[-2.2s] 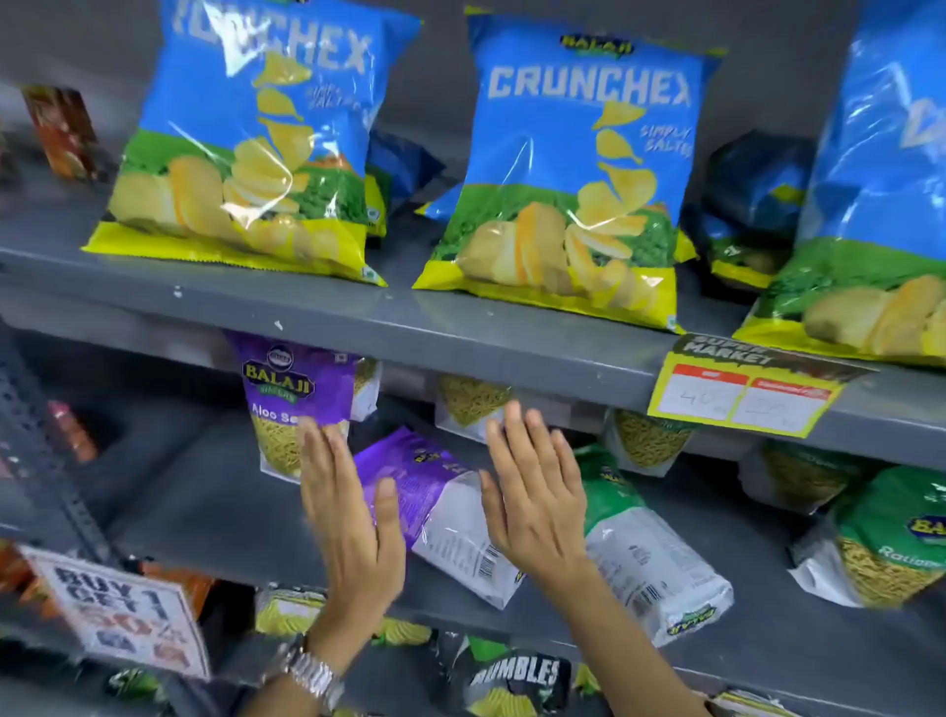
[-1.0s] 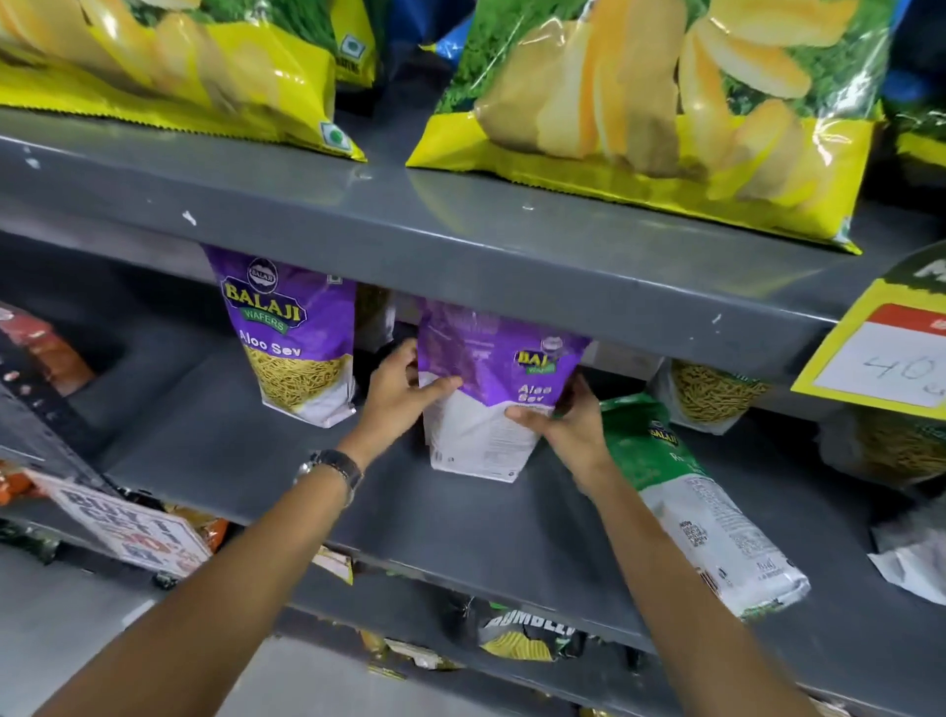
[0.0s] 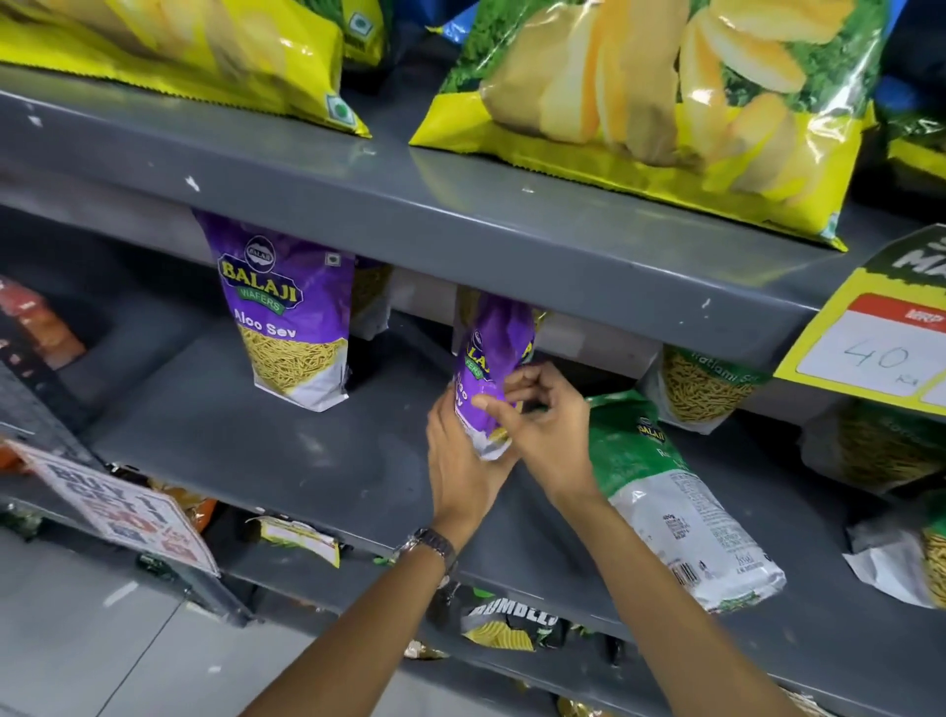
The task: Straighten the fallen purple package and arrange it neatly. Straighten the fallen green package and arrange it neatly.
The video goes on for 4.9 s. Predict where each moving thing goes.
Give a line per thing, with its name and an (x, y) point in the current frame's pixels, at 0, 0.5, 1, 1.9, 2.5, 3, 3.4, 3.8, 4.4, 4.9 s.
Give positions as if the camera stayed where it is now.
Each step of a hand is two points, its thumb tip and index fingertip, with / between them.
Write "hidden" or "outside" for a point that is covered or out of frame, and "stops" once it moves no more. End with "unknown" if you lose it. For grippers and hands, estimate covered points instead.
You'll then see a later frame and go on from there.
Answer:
purple Balaji Aloo Sev pouch: (491, 370) (478, 369) (476, 372) (532, 392) (484, 382) stops
green Balaji Ratlami Sev pouch: (673, 503) (673, 503) (673, 503) (673, 503) (690, 513) (793, 479) (797, 476) (824, 486) (846, 495) (791, 477)
left hand: (520, 444)/(475, 389) (473, 433)/(458, 380) (444, 410)/(431, 365) (483, 418)/(456, 372) (661, 517)/(647, 526) (704, 487)/(673, 435) (704, 486)/(654, 408) (802, 580)/(707, 483) (823, 536)/(702, 458) (730, 500)/(700, 438)
right hand: (474, 399)/(504, 385) (515, 376)/(539, 337) (492, 391)/(525, 359) (566, 424)/(600, 404) (706, 509)/(703, 518) (765, 507)/(799, 482) (804, 488)/(821, 442) (845, 450)/(880, 426) (867, 472)/(854, 456) (824, 460)/(838, 412)

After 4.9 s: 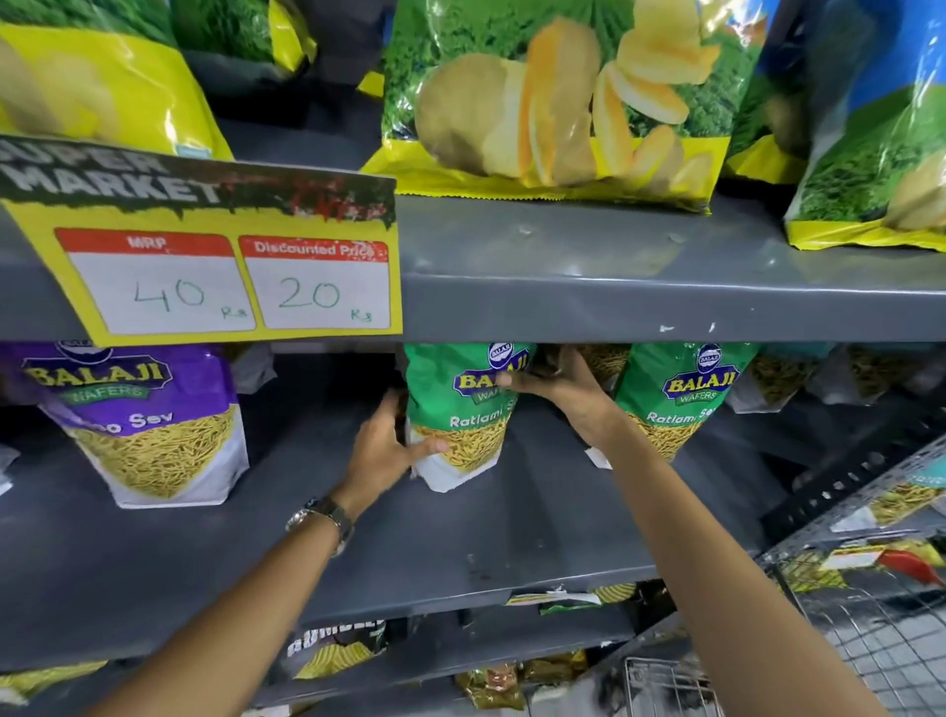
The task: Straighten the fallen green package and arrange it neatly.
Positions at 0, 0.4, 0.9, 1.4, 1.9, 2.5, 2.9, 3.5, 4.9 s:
green Balaji Ratlami Sev pouch: (463, 411) (469, 409) (471, 408) (480, 401) (480, 401) (480, 401) (480, 401) (480, 401) (527, 476)
green Balaji Ratlami Sev pouch: (677, 396) (677, 396) (677, 396) (672, 404) (682, 410) (728, 460) (724, 461) (742, 474) (742, 474)
left hand: (452, 446)/(422, 397) (467, 458)/(422, 396) (463, 448)/(403, 397) (644, 414)/(600, 373) (668, 447)/(634, 432) (715, 514)/(655, 492) (703, 514)/(645, 470) (427, 423)/(376, 394) (461, 506)/(458, 490)
right hand: (496, 384)/(515, 336) (507, 399)/(529, 366) (523, 402)/(547, 373) (720, 382)/(724, 386) (714, 413)/(707, 399) (772, 482)/(756, 465) (775, 481)/(763, 462) (535, 415)/(552, 388) (585, 496)/(579, 479)

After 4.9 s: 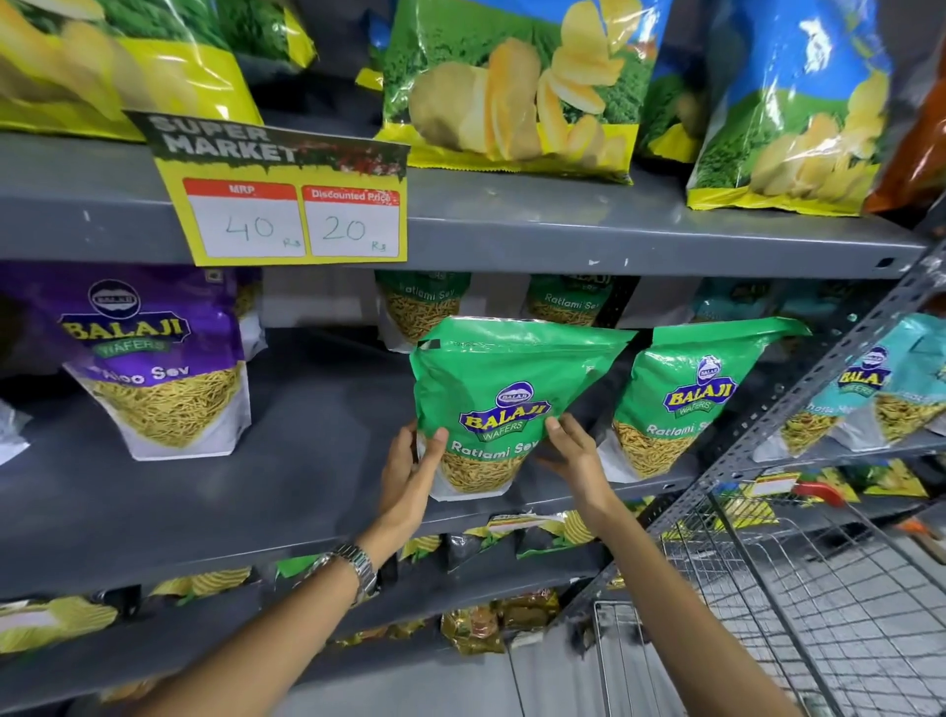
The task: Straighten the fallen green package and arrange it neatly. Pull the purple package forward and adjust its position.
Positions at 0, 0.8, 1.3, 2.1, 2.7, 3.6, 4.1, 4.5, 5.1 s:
purple Balaji Aloo Sev pouch: (151, 359) (151, 359) (151, 359) (130, 392) (125, 420) (117, 410) stops
purple Balaji Aloo Sev pouch: (12, 432) (12, 432) (12, 432) (12, 432) (12, 432) outside outside outside outside
left hand: (446, 430)/(442, 426) (383, 450)/(367, 421) (60, 403)/(62, 391) (55, 440)/(88, 442) (53, 479)/(79, 467) outside outside outside outside
right hand: (547, 422)/(543, 414) (490, 482)/(503, 460) (219, 394)/(228, 367) (194, 450)/(198, 427) (187, 482)/(192, 456) outside outside outside outside

